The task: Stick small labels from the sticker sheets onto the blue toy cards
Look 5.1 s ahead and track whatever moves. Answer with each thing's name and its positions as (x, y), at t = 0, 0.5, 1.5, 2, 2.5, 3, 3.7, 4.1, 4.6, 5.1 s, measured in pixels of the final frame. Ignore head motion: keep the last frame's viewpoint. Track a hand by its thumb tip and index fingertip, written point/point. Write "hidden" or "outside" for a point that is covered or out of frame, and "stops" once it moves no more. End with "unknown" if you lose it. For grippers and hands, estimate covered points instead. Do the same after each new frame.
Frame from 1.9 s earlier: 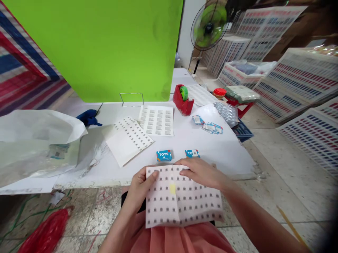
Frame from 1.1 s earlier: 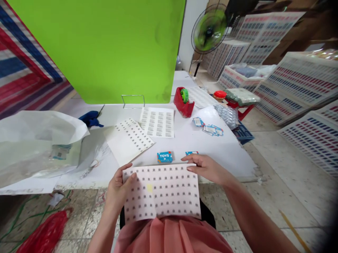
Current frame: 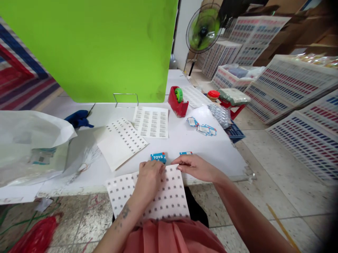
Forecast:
blue TOYS card: (158, 157) (158, 157) (158, 157) (158, 157) (158, 157) (158, 157) (158, 157) (158, 158) (163, 155) (182, 155)
small white label: hidden hidden hidden hidden hidden (162, 157) (162, 158) (161, 158) (168, 157) (176, 156)
left hand: (159, 168)/(163, 173) (159, 168)/(163, 175) (157, 168)/(158, 177) (157, 168)/(158, 176) (156, 168)/(160, 174) (161, 181)/(166, 177) (159, 178)/(165, 176) (159, 177)/(165, 174) (164, 183)/(169, 180) (158, 175)/(162, 178)
right hand: (179, 167)/(172, 166) (181, 168)/(171, 169) (181, 170)/(170, 168) (182, 173)/(171, 167) (179, 174)/(173, 174) (163, 153)/(161, 155) (162, 153)/(160, 155) (162, 154)/(160, 156) (164, 156)/(166, 152) (184, 153)/(178, 151)

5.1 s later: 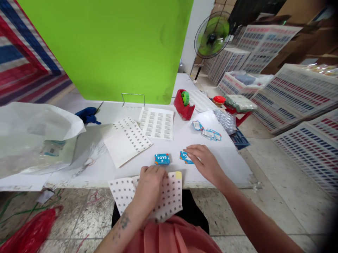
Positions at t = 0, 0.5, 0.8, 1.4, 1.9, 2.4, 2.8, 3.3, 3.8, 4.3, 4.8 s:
blue TOYS card: (162, 158) (162, 158) (162, 158) (162, 158) (162, 158) (162, 158) (162, 158) (164, 156) (167, 156) (164, 153) (187, 155)
small white label: (181, 157) (189, 157) (189, 157) (189, 157) hidden hidden hidden hidden hidden hidden hidden
small white label: hidden hidden hidden hidden (167, 158) (165, 157) (165, 158) (166, 157) (170, 154) (167, 152) (190, 156)
left hand: (161, 175)/(165, 178) (160, 172)/(164, 176) (160, 170)/(164, 175) (159, 169)/(161, 173) (163, 180)/(166, 180) (162, 180)/(166, 179) (162, 178)/(166, 177) (165, 180)/(168, 180) (165, 184)/(169, 183) (164, 174)/(165, 173) (163, 175)/(165, 179)
right hand: (189, 155)/(183, 152) (179, 175)/(171, 166) (179, 179)/(171, 169) (175, 173)/(170, 172) (170, 154)/(169, 155) (167, 155)/(167, 155) (167, 155)/(167, 156) (168, 155)/(168, 155) (168, 155)/(170, 148) (165, 150)/(166, 148) (191, 152)/(189, 150)

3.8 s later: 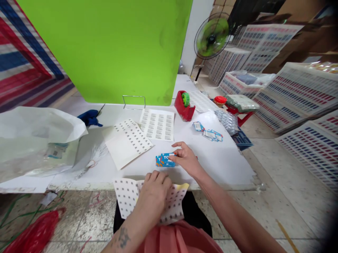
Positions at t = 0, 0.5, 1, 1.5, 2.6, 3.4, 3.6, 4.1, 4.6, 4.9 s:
blue TOYS card: (168, 157) (165, 155) (189, 157) (189, 158) (189, 158) hidden hidden hidden hidden hidden
blue TOYS card: hidden hidden (163, 158) (163, 158) (163, 158) (163, 158) (163, 158) (163, 158) (169, 154) (173, 156)
small white label: (171, 156) (168, 154) (191, 157) (191, 158) (191, 158) hidden hidden hidden hidden hidden
small white label: hidden hidden hidden hidden hidden (166, 157) (166, 157) (166, 157) (172, 154) (176, 155)
left hand: (166, 186)/(170, 185) (166, 176)/(167, 175) (165, 177)/(166, 181) (162, 174)/(163, 177) (158, 172)/(160, 176) (163, 178)/(168, 176) (163, 178)/(168, 176) (164, 177)/(168, 175) (163, 183)/(168, 183) (164, 183)/(168, 183)
right hand: (169, 157)/(171, 149) (167, 152)/(167, 150) (192, 153)/(190, 151) (181, 170)/(174, 167) (176, 176)/(172, 176) (167, 155)/(167, 155) (167, 155)/(167, 155) (168, 155)/(167, 156) (169, 155)/(173, 151) (173, 155)/(173, 154)

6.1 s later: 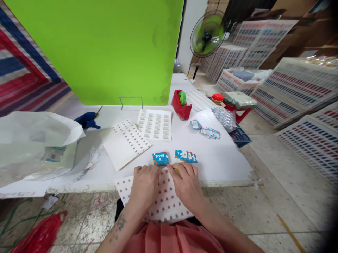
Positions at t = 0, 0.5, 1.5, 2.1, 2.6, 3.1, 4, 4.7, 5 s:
right hand: (174, 175)/(167, 166) (173, 174)/(167, 165) (166, 151)/(165, 152) (164, 153)/(164, 155) (164, 152)/(164, 153) (165, 153)/(167, 152) (162, 158)/(163, 155) (165, 154)/(169, 151) (168, 156)/(167, 150)

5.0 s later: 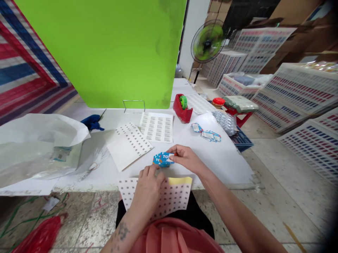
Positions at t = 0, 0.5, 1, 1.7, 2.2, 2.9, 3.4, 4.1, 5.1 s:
white sticker sheet with yellow backing: (155, 197) (155, 196) (161, 193) (162, 194) (161, 194) (161, 194) (162, 195) (161, 193) (162, 192)
blue TOYS card: (167, 157) (186, 157) (187, 158) (187, 158) (187, 158) (187, 158) (187, 158) hidden hidden
small white label: (171, 157) (189, 157) (189, 157) (189, 157) (189, 157) (189, 157) hidden hidden hidden
right hand: (169, 158)/(168, 152) (188, 154)/(187, 152) (179, 171)/(175, 173) (177, 179)/(167, 171) (173, 177)/(168, 171) (172, 176)/(168, 171) (176, 164)/(175, 162) (163, 166)/(157, 143) (167, 161)/(161, 143)

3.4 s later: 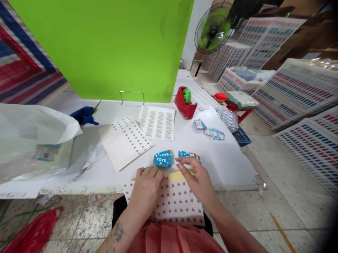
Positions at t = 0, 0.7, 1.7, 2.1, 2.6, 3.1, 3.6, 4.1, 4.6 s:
blue TOYS card: (161, 161) (161, 161) (164, 159) (163, 159) (163, 159) (163, 159) (163, 159) (164, 157) (177, 155)
small white label: (177, 162) hidden (175, 156) (168, 158) (168, 158) (167, 158) (167, 157) (168, 157) (181, 154)
left hand: (161, 177)/(162, 182) (161, 182)/(164, 185) (161, 175)/(164, 173) (166, 176)/(168, 176) (167, 175)/(168, 175) (168, 174)/(168, 174) (168, 175)/(168, 174) (169, 179)/(169, 177) (163, 183)/(168, 184)
right hand: (180, 166)/(178, 163) (164, 166)/(158, 141) (169, 161)/(163, 142) (171, 156)/(171, 157) (169, 155)/(169, 157) (168, 155)/(168, 157) (168, 155)/(168, 156) (168, 157)/(169, 156) (178, 155)/(179, 148)

